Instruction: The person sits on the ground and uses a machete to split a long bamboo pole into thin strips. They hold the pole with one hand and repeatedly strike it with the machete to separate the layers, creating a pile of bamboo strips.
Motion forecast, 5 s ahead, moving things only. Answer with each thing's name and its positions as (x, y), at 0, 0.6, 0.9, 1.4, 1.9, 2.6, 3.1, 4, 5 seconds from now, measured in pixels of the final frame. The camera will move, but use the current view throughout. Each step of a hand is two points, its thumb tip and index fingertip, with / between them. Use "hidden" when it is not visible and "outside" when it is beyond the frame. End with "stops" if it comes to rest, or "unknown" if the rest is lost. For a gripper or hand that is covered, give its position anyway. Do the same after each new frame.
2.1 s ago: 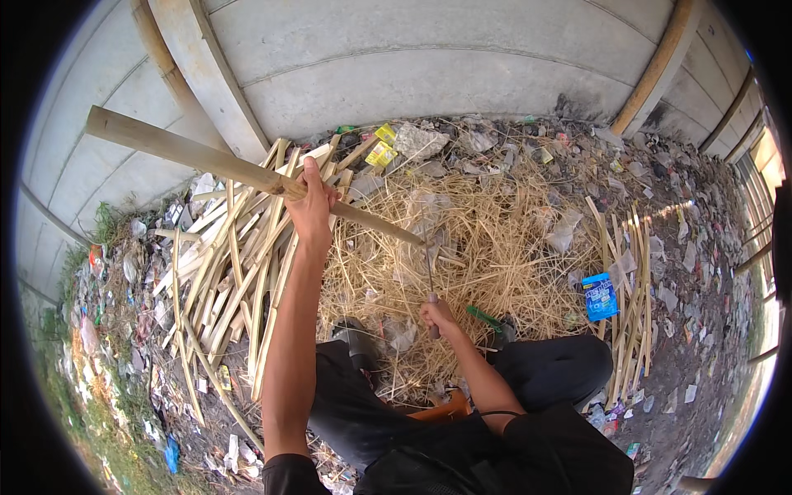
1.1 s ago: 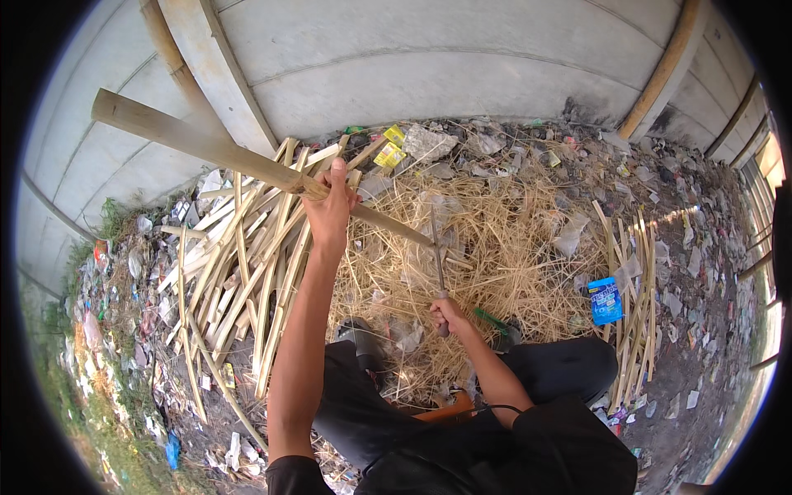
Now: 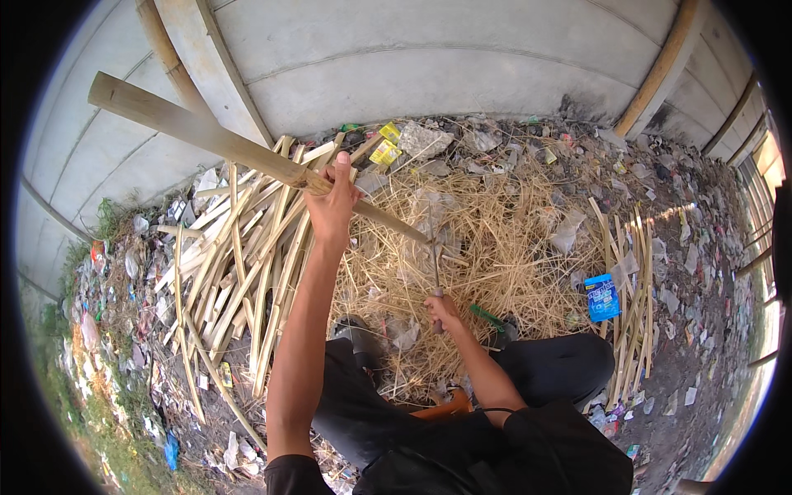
long split bamboo slat: (297, 176) (301, 174) (298, 175) (303, 174) (298, 178) (303, 175) (300, 176) (299, 175) (277, 171)
machete: (434, 266) (480, 199) (444, 273) (445, 253) (437, 262) (439, 221) (441, 264) (447, 275) (471, 264)
left hand: (344, 154)/(343, 188) (348, 154)/(349, 184) (345, 156)/(346, 188) (349, 153)/(349, 187) (343, 155)/(345, 188) (351, 154)/(351, 189) (346, 155)/(347, 189) (342, 153)/(344, 187) (314, 152)/(324, 183)
right hand: (428, 299)/(432, 304) (442, 261)/(448, 269) (438, 306)/(446, 308) (441, 283)/(443, 299) (441, 288)/(440, 310) (446, 271)/(438, 289) (449, 286)/(442, 307) (450, 301)/(445, 321) (466, 290)/(454, 308)

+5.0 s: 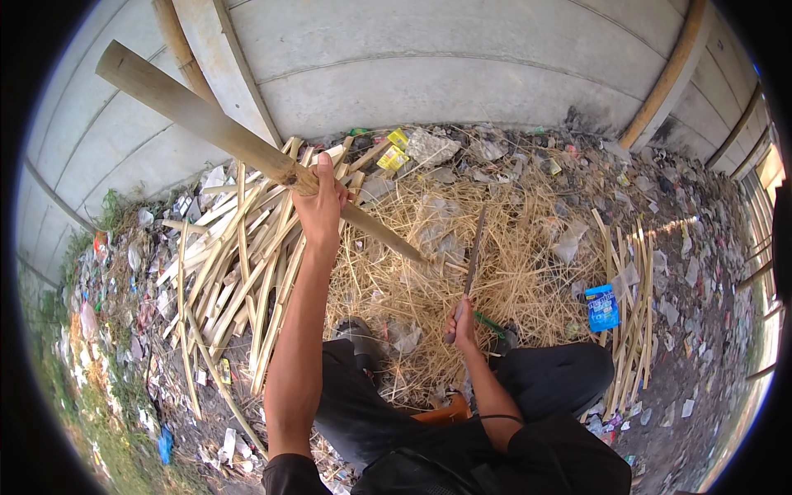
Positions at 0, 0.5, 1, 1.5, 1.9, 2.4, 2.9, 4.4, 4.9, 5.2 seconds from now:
long split bamboo slat: (287, 171) (294, 166) (302, 169) (295, 172) (304, 178) (297, 176) (302, 174) (306, 180) (291, 189) (296, 190)
machete: (471, 270) (440, 274) (429, 286) (436, 280) (447, 271) (436, 282) (429, 281) (450, 267) (460, 258) (438, 267)
left hand: (324, 154)/(332, 185) (334, 150)/(342, 182) (340, 153)/(347, 184) (332, 154)/(337, 187) (366, 190)/(358, 192) (337, 197)/(322, 158) (343, 202)/(343, 168) (352, 178)/(351, 198) (337, 182)/(333, 202) (344, 189)/(337, 208)
right hand: (466, 295)/(454, 313) (440, 305)/(437, 327) (434, 312)/(432, 333) (438, 313)/(436, 336) (444, 305)/(442, 322) (431, 313)/(436, 327) (420, 313)/(425, 322) (436, 302)/(440, 313) (435, 296)/(440, 305) (427, 307)/(432, 315)

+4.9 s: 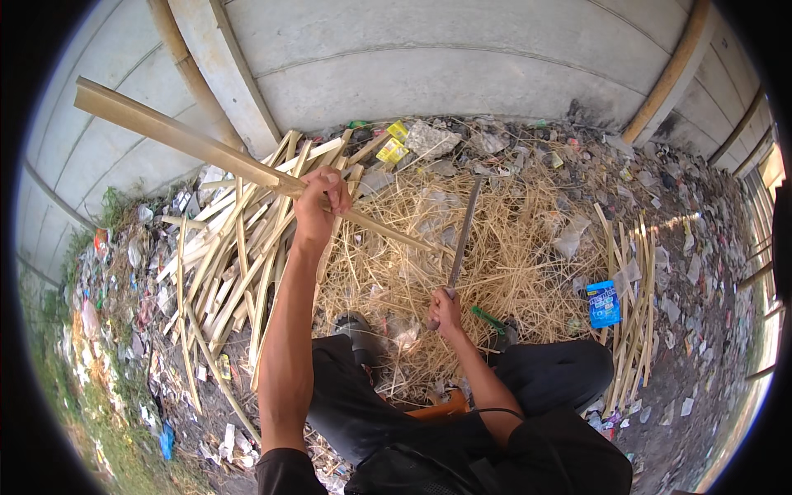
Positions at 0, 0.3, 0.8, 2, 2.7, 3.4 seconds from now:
long split bamboo slat: (285, 184) (290, 185) (259, 187) (279, 195) (277, 199) (269, 204)
machete: (459, 252) (437, 261) (463, 246) (455, 258) (450, 256) (478, 237)
left hand: (332, 177)/(327, 198) (339, 184)/(332, 203) (290, 164)/(291, 192) (334, 190)/(322, 208) (334, 198)/(319, 213) (317, 200)/(304, 214)
right hand: (434, 291)/(439, 301) (426, 302)/(430, 310) (439, 288)/(442, 297) (439, 294)/(441, 305) (435, 297)/(438, 306) (452, 278)/(458, 287)

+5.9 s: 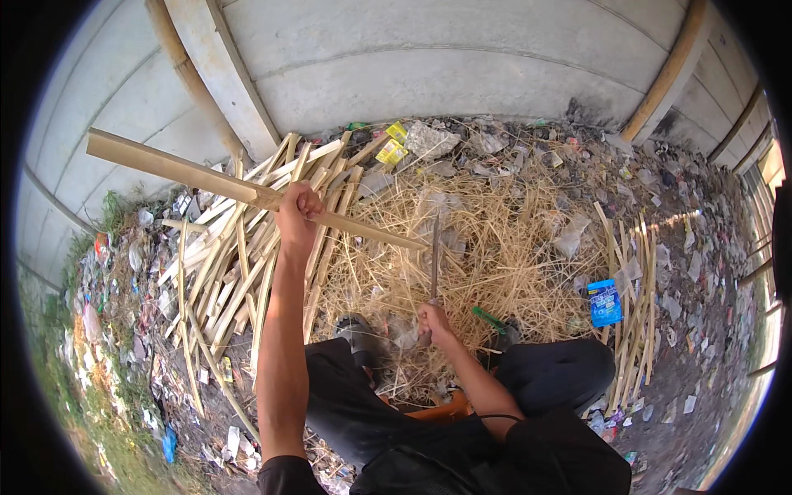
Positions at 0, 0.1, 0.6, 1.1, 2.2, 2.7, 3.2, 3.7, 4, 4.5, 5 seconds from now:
long split bamboo slat: (265, 198) (259, 199) (264, 195) (269, 196) (288, 190) (287, 191) (282, 189) (284, 189) (295, 183) stops
machete: (434, 272) (440, 274) (431, 275) (435, 257) (487, 226) (454, 229) (429, 260) (426, 274) (435, 259) (427, 276) (445, 243)
left hand: (307, 183)/(297, 205) (298, 184)/(290, 207) (298, 177)/(293, 198) (304, 181)/(298, 202) (324, 174)/(321, 202) (316, 169)/(318, 201) (311, 170)/(313, 201) (313, 168)/(313, 200) (325, 166)/(325, 196) stops
right hand: (422, 307)/(428, 312) (425, 304)/(432, 311) (417, 310)/(424, 315) (425, 299)/(432, 306) (434, 282)/(444, 292) (427, 281)/(434, 288) (417, 298)/(424, 304) (416, 312)/(422, 315) (421, 291)/(430, 297) (418, 317)/(420, 318) (425, 280)/(430, 291)

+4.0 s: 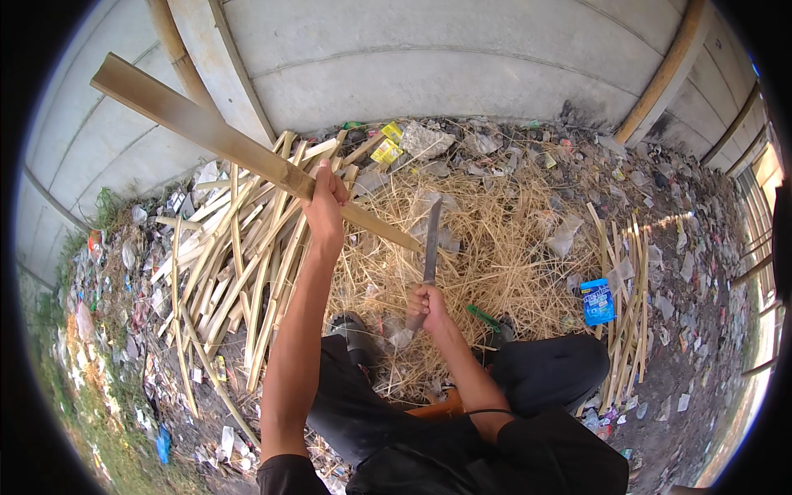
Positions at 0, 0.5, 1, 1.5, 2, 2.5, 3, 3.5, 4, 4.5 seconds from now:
long split bamboo slat: (295, 179) (292, 185) (295, 183) (292, 193) (291, 183) (291, 187) (307, 173) (308, 177) (296, 182) (321, 167)
machete: (431, 257) (422, 275) (441, 242) (425, 275) (450, 213) (425, 271) (434, 258) (421, 282) (428, 265) (463, 247)
left hand: (325, 162)/(325, 193) (321, 166)/(321, 198) (323, 165)/(322, 196) (322, 169)/(324, 196) (325, 167)/(331, 194) (327, 167)/(330, 193) (343, 165)/(344, 188) (347, 166)/(351, 190) (332, 168)/(334, 193) (333, 168)/(338, 192)
right hand: (417, 289)/(425, 295) (413, 316)/(415, 317) (420, 279)/(425, 289) (414, 314)/(422, 316) (430, 258)/(434, 271) (414, 311)/(419, 313) (429, 289)/(435, 304) (429, 300)/(431, 308) (420, 304)/(428, 311) (429, 292)/(436, 297)

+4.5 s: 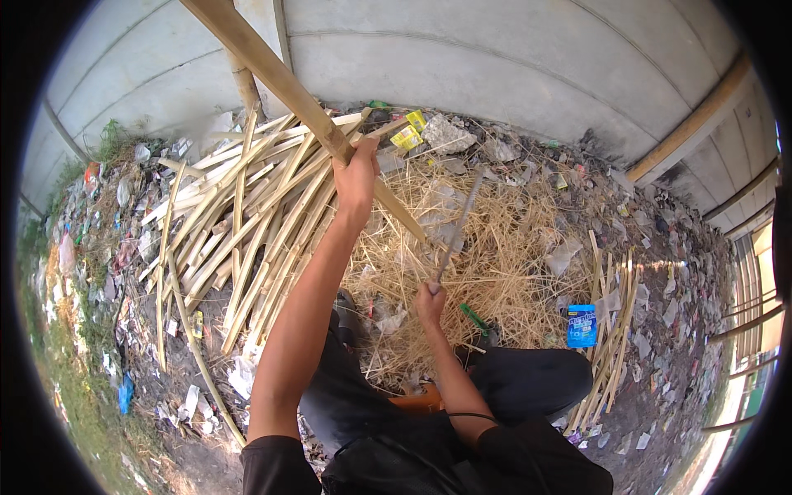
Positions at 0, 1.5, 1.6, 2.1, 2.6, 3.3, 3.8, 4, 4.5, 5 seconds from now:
long split bamboo slat: (334, 141) (311, 149) (311, 141) (291, 143) (297, 138) (297, 146) (286, 144) (288, 142) (275, 150) (283, 143)
machete: (450, 244) (409, 267) (414, 263) (527, 201) (413, 269) (403, 267) (411, 255) (450, 212) (407, 268) (472, 212)
left hand: (346, 144)/(347, 169) (348, 144)/(344, 162) (345, 131)/(342, 141) (280, 104)/(299, 141) (303, 103)/(315, 144) (303, 105)/(319, 147) (294, 108)/(309, 148) (295, 108)/(311, 151) (287, 115)/(299, 152) (298, 107)/(310, 147)
right hand: (412, 283)/(417, 288) (402, 299)/(407, 308) (406, 295)/(410, 305) (460, 243)/(460, 253) (404, 299)/(410, 307) (408, 296)/(410, 301) (405, 289)/(409, 299) (427, 254)/(429, 269) (395, 306)/(397, 311) (431, 259)/(438, 266)

